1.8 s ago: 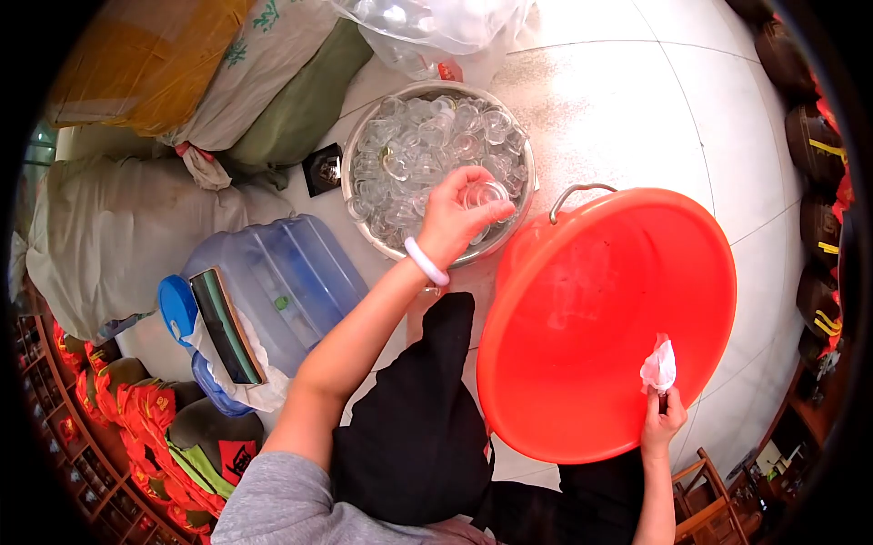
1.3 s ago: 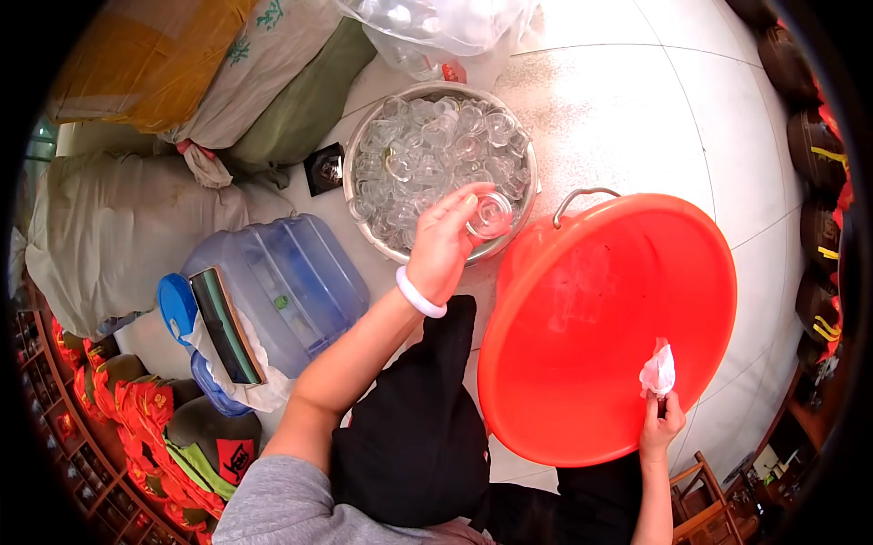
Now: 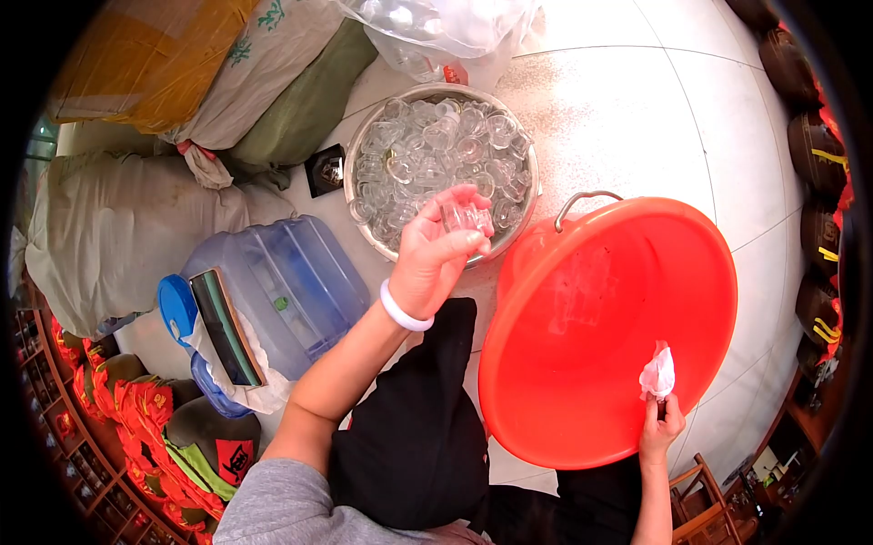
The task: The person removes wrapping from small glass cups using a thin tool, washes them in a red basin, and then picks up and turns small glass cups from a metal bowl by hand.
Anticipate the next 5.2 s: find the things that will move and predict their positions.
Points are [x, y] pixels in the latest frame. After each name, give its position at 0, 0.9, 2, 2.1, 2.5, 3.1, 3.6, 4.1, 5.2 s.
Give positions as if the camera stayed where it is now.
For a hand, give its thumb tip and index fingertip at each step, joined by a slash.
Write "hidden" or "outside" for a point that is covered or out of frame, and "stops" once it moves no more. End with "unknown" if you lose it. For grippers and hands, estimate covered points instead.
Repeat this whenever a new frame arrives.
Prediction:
small clear glass cup: [467, 218] [466, 233] [472, 235] [467, 232] [454, 226] [441, 235] [438, 247] [465, 217] [482, 184]
left hand: [475, 233]/[474, 188] [488, 251]/[459, 198] [453, 237]/[487, 211] [434, 219]/[493, 220] [428, 206]/[492, 236] [419, 211]/[452, 264] [422, 220]/[463, 268] [478, 235]/[462, 203] [471, 193]/[466, 175]

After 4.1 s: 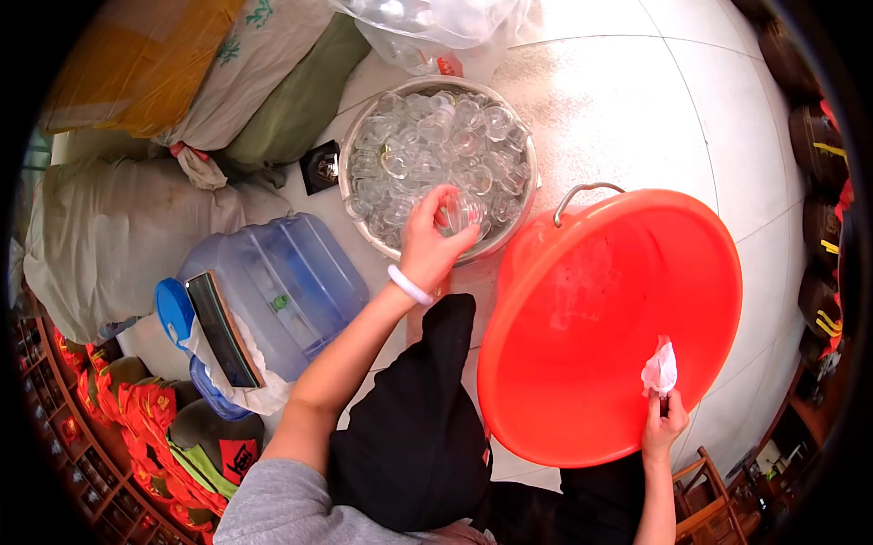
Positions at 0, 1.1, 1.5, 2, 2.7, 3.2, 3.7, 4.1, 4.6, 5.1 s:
small clear glass cup: [461, 213] [479, 178] stops
small glass cup with white tip: hidden hidden hidden [424, 104] [454, 121] [467, 126] [449, 136] [444, 112] stops
left hand: [475, 231]/[459, 198] [468, 187]/[461, 170] [454, 137]/[428, 111] [404, 94]/[425, 105] [427, 109]/[458, 127] [455, 135]/[468, 120] [455, 151]/[447, 127] [422, 115]/[423, 107] [419, 139]/[408, 130] [371, 142]/[375, 146]

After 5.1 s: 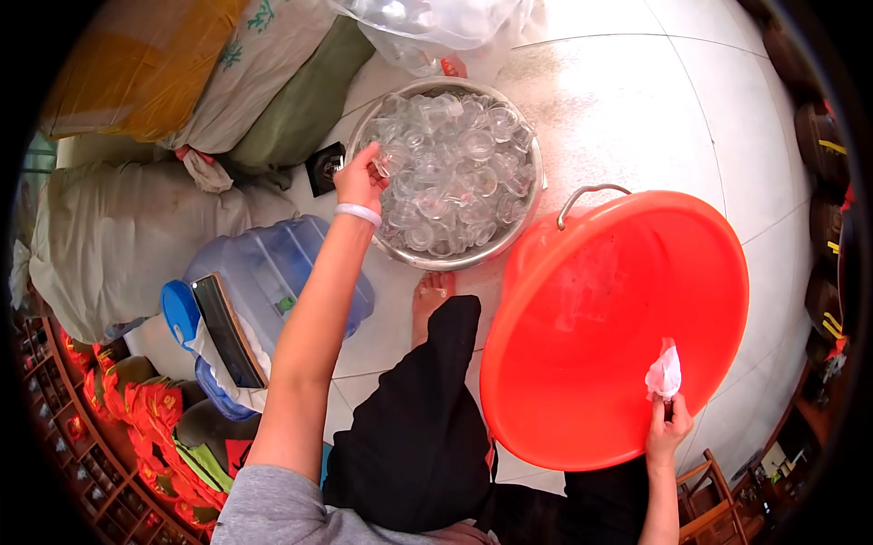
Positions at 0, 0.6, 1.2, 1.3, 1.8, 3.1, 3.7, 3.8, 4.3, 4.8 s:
small clear glass cup: [389, 159] [387, 161] [394, 170] [401, 180] hidden hidden hidden hidden hidden hidden
small clear glass cup: hidden hidden hidden hidden [423, 166] [411, 162] [410, 184] [413, 190] [407, 170] hidden
left hand: [374, 145]/[379, 148] [376, 143]/[399, 142] [388, 147]/[402, 144] [404, 162]/[407, 153] [424, 170]/[418, 157] [403, 164]/[423, 165] [396, 177]/[427, 173] [395, 177]/[425, 173] [419, 165]/[411, 162] [417, 152]/[402, 128]

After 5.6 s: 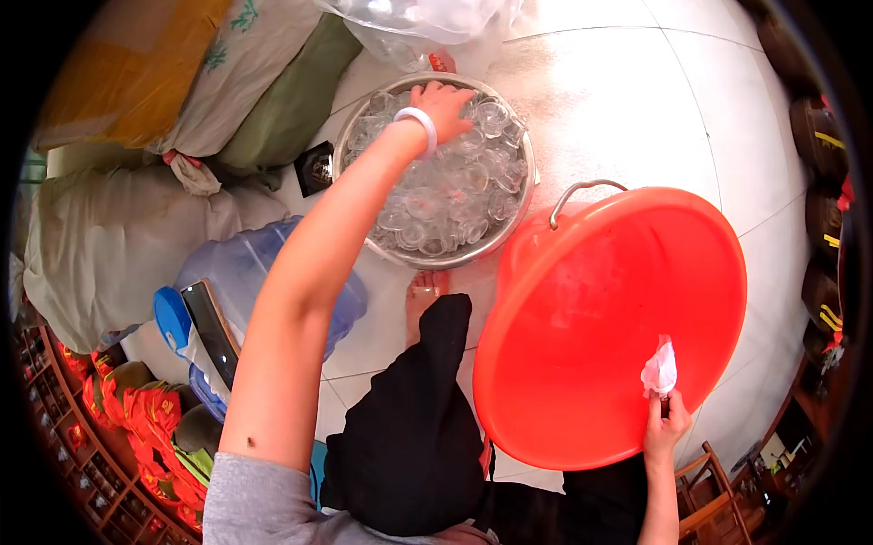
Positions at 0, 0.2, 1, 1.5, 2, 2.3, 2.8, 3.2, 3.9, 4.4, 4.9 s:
small clear glass cup: hidden [460, 107] [431, 71] [444, 106] [471, 178] [462, 187] [461, 192] [459, 191] [455, 189] hidden hidden
left hand: [466, 125]/[468, 94] [464, 127]/[469, 95] [417, 61]/[428, 59] [414, 95]/[460, 103] [491, 194]/[466, 150] [483, 204]/[455, 157] [474, 212]/[443, 163] [464, 209]/[450, 169] [465, 205]/[449, 170] [452, 158]/[437, 123] [488, 171]/[489, 144]

